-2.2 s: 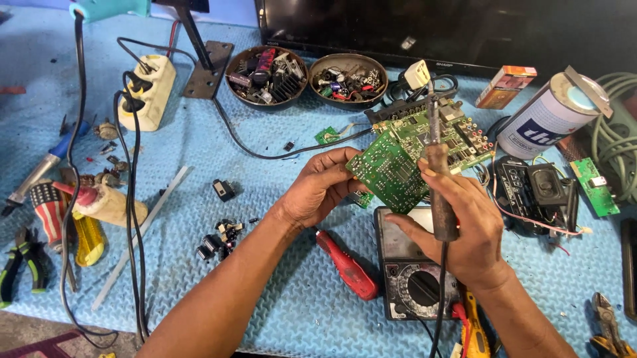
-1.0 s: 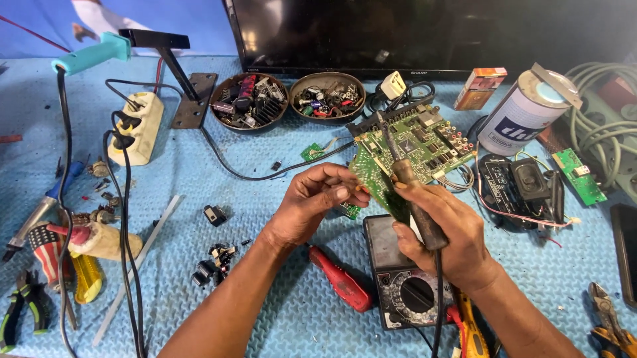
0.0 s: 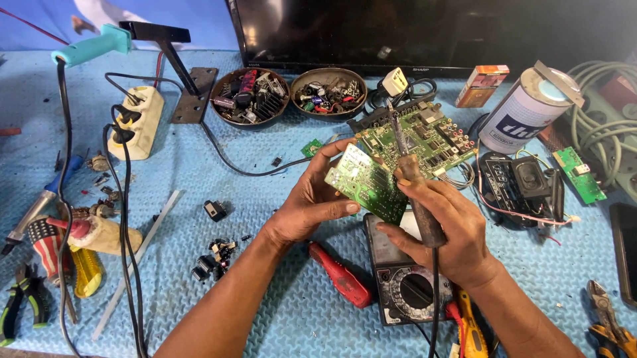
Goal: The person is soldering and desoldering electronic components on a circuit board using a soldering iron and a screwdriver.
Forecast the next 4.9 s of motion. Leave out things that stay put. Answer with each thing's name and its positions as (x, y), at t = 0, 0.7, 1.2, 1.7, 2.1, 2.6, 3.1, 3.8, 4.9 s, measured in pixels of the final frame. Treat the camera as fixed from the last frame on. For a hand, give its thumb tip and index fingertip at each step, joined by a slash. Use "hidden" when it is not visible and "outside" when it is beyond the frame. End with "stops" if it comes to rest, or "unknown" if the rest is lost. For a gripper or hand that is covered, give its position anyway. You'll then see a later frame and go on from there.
small green circuit board: (366, 183) (353, 170) (335, 172) (318, 173) (330, 179) (327, 178) (327, 187) (323, 187) (321, 186)
soldering iron with brown handle: (412, 177) (413, 183) (405, 206) (393, 219) (405, 212) (416, 207) (419, 208) (403, 228) (394, 223)
left hand: (360, 209)/(353, 139) (344, 192)/(334, 135) (319, 163)/(335, 130) (302, 147)/(334, 137) (312, 157)/(326, 145) (313, 148)/(349, 146) (313, 153)/(322, 153) (306, 154)/(325, 159) (308, 151)/(345, 156)
right hand: (383, 222)/(402, 182) (400, 211)/(403, 189) (406, 240)/(407, 205) (402, 237)/(400, 212) (419, 225)/(413, 204) (428, 224)/(421, 199) (435, 226)/(425, 202) (415, 248)/(406, 220) (408, 244)/(399, 219)

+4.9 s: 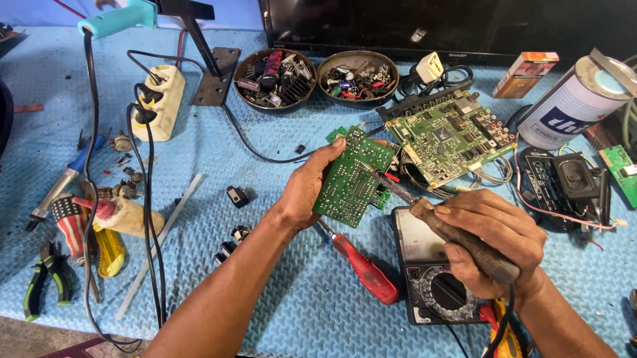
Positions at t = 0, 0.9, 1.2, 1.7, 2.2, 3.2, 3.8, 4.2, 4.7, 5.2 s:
small green circuit board: (353, 177) (350, 173) (352, 173) (349, 173) (349, 172) (349, 172) (351, 172) (349, 172) (350, 173) (363, 164)
soldering iron with brown handle: (438, 221) (429, 216) (427, 215) (429, 213) (430, 212) (432, 214) (431, 213) (429, 213) (429, 213) (464, 199)
left hand: (343, 139)/(381, 146) (336, 137)/(364, 145) (337, 138)/(362, 148) (335, 137)/(372, 143) (336, 136)/(375, 142) (335, 137)/(355, 147) (336, 136)/(361, 146) (335, 135)/(376, 141) (339, 137)/(373, 143) (341, 140)/(364, 128)
right hand: (455, 244)/(443, 217) (440, 236)/(437, 211) (440, 234)/(435, 211) (445, 232)/(440, 210) (445, 233)/(441, 209) (447, 235)/(441, 209) (445, 235)/(440, 210) (444, 234)/(438, 209) (442, 233)/(437, 209) (452, 225)/(473, 203)

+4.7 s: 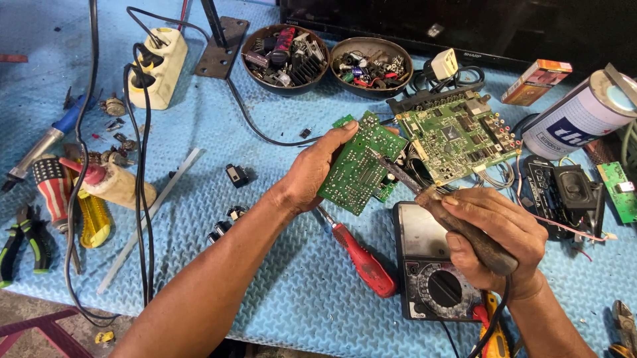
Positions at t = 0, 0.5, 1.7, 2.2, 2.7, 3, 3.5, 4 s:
small green circuit board: (361, 163) (377, 155) (436, 160) (433, 160) (429, 166) (432, 169) (433, 166) (421, 162)
soldering iron with brown handle: (442, 211) (478, 200) (501, 166) (499, 167) (492, 170) (494, 174) (499, 174) (491, 172)
left hand: (355, 124)/(387, 135) (359, 127)/(381, 118) outside/(501, 349) unknown
right hand: (455, 232)/(450, 207) (463, 225)/(487, 204) (439, 195)/(484, 173) (437, 197)/(483, 174) (434, 204)/(478, 177) (434, 210)/(481, 179) (436, 211)/(484, 179) (425, 220)/(475, 181)

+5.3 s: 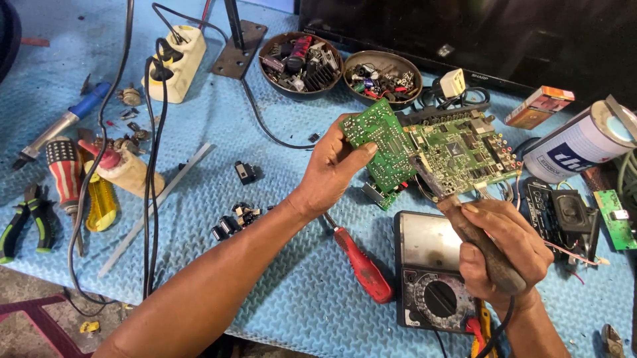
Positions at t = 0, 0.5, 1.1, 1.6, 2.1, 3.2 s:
soldering iron with brown handle: (460, 219) (455, 217) (452, 215) (454, 211) (456, 210) (467, 198)
left hand: (373, 146)/(373, 131) (374, 147)/(375, 129) (374, 148)/(377, 131) (372, 147)/(376, 128) (372, 146)/(374, 120) (370, 137)/(370, 108)
right hand: (468, 248)/(471, 214) (464, 245)/(464, 212) (462, 244)/(462, 211) (466, 237)/(463, 207) (470, 235)/(463, 205) (486, 235)/(486, 196)

